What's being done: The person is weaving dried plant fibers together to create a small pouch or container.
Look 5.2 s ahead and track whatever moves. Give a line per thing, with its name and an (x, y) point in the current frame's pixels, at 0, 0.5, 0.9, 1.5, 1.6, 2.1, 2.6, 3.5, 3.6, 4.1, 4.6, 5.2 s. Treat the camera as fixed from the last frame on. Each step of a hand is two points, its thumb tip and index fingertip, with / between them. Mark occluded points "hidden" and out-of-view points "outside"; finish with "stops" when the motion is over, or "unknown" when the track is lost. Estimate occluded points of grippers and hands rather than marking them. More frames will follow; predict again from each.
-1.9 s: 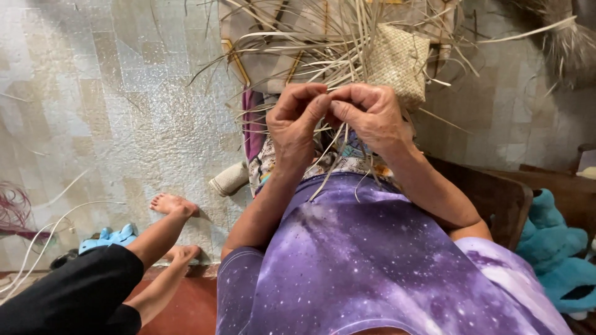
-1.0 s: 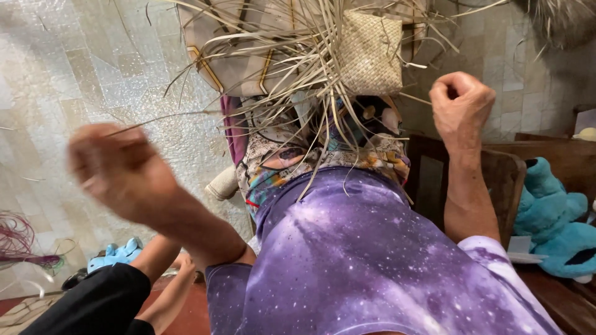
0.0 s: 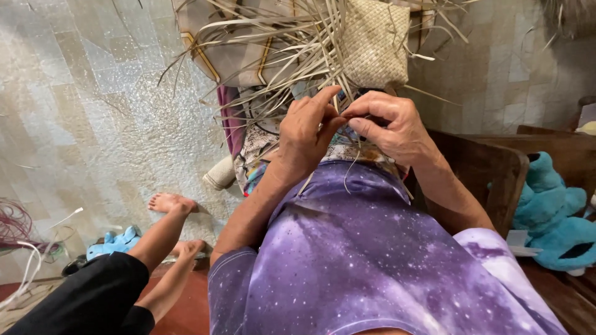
partly woven fiber pouch: (372, 43) (372, 43) (372, 43) (372, 43) (372, 43) (373, 26) (367, 31) (367, 37) (367, 37) (370, 44) (368, 42) (368, 50)
single dried fiber strip: (339, 116) (349, 115) (322, 113) (298, 100) (330, 102) (344, 73) (339, 80) (337, 85) (337, 86) hidden hidden hidden
left hand: (347, 116)/(338, 85) (345, 126)/(347, 117) (287, 101)/(287, 99) (218, 91)/(217, 75) (299, 94)/(299, 78) (338, 79)/(331, 79) (328, 86)/(324, 89) (330, 95)/(329, 94) (330, 95)/(329, 95) (329, 95)/(333, 96) (335, 89)/(332, 97) (336, 95)/(337, 93)
right hand: (346, 119)/(344, 116) (351, 113)/(350, 121) (353, 124)/(357, 128) (371, 104)/(373, 107) (357, 97)/(361, 96) (352, 62)/(359, 61) (347, 66)/(356, 67) (347, 69)/(353, 74) (347, 69)/(353, 74) (334, 85)/(336, 84) (326, 83)/(330, 81) (338, 104)/(343, 106)

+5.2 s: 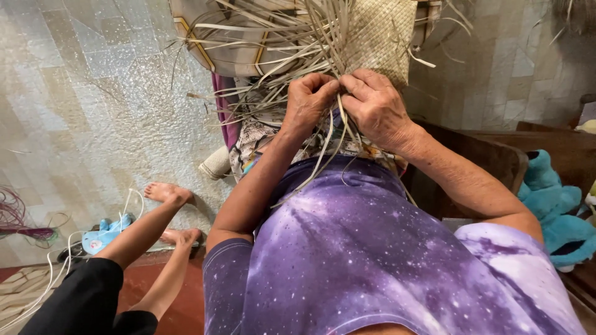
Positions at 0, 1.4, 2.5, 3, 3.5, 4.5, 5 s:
partly woven fiber pouch: (374, 41) (376, 30) (385, 39) (388, 36) (383, 22) (387, 33) (387, 31)
left hand: (338, 87)/(339, 85) (340, 78)/(339, 84) (348, 76)/(346, 78) (352, 76)/(349, 80) stops
right hand: (340, 98)/(346, 100) (347, 75)/(338, 67) (365, 96)/(365, 92) (363, 83)/(352, 82) (356, 57)/(349, 44) (361, 87)/(360, 87) (379, 70)/(366, 67)

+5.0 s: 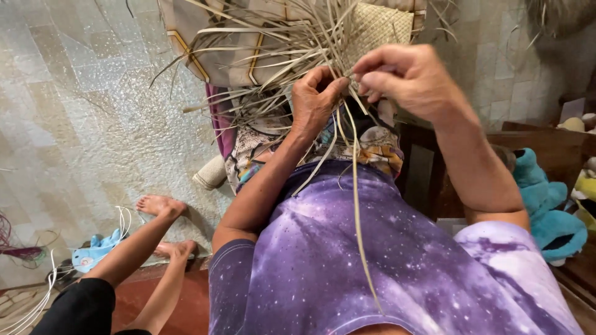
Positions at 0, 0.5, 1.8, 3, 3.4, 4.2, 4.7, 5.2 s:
left hand: (346, 78)/(332, 92) (344, 79)/(333, 83) (339, 72)/(328, 65) (337, 88)/(340, 86) (333, 78)/(331, 74) (334, 85)/(335, 84) (343, 78)/(343, 83) (341, 84)/(340, 83)
right hand: (370, 75)/(357, 72) (355, 79)/(341, 69) (351, 72)/(347, 74) (346, 103)/(355, 73) (355, 88)/(352, 87) (354, 88)/(354, 87) (356, 87)/(356, 89) (349, 95)/(351, 88)

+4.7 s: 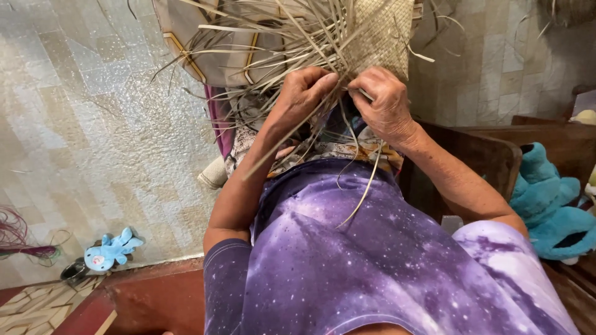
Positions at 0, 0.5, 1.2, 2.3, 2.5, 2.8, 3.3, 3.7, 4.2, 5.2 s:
right hand: (350, 87)/(349, 89) (343, 95)/(344, 88) (336, 69)/(335, 71) (346, 97)/(345, 98) (354, 93)/(343, 95) (353, 97)/(367, 96) (359, 93)/(358, 99) (356, 75)/(335, 65) (340, 62)/(329, 54) (348, 92)/(357, 95)

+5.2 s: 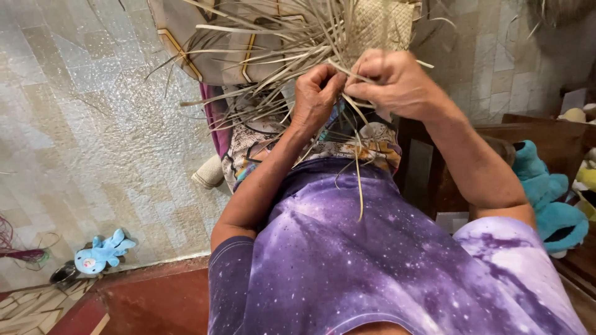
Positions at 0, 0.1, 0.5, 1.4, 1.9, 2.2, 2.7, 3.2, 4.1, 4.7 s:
partly woven fiber pouch: (376, 33) (377, 32) (377, 39) (373, 30) (375, 33) (376, 36) (373, 37) (370, 40) (370, 22) (373, 22)
left hand: (343, 75)/(338, 86) (342, 77)/(339, 87) (346, 81)/(345, 84) (343, 83)/(341, 88) (342, 78)/(344, 84) (343, 75)/(332, 89) (344, 79)/(340, 84) (342, 79)/(337, 73) (337, 69)/(332, 70) (342, 59)/(335, 82)
right hand: (350, 88)/(360, 91) (364, 75)/(358, 73) (356, 88)/(360, 96) (354, 57)/(347, 59) (351, 80)/(352, 80) (351, 86)/(355, 90) (350, 82)/(357, 68) (350, 88)/(354, 71) (335, 66)/(337, 61) (333, 66)/(337, 62)

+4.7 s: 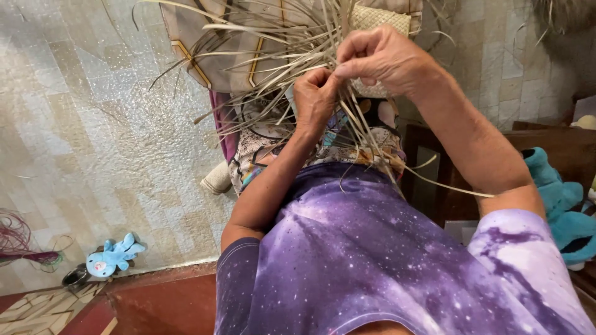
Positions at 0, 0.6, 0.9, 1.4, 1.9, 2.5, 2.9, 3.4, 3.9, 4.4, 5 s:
partly woven fiber pouch: (374, 32) (373, 42) (371, 48) (373, 45) (374, 42) (375, 53) (375, 50) (375, 45) (376, 41) (380, 44) (374, 46)
left hand: (345, 67)/(340, 89) (340, 77)/(336, 89) (333, 90)/(335, 92) (339, 93)/(343, 93) (339, 87)/(334, 84) (338, 90)/(336, 95) (340, 87)/(338, 92) (340, 96)/(342, 95) (340, 91)/(338, 99) (340, 90)/(345, 88) (333, 87)/(338, 92)
right hand: (336, 72)/(341, 69) (358, 80)/(355, 55) (358, 87)/(353, 62) (331, 80)/(331, 79) (329, 73)/(332, 76) (342, 102)/(338, 100) (354, 100)/(348, 81) (336, 75)/(339, 77) (326, 62)/(330, 68) (346, 72)/(340, 72) (339, 90)/(346, 88)

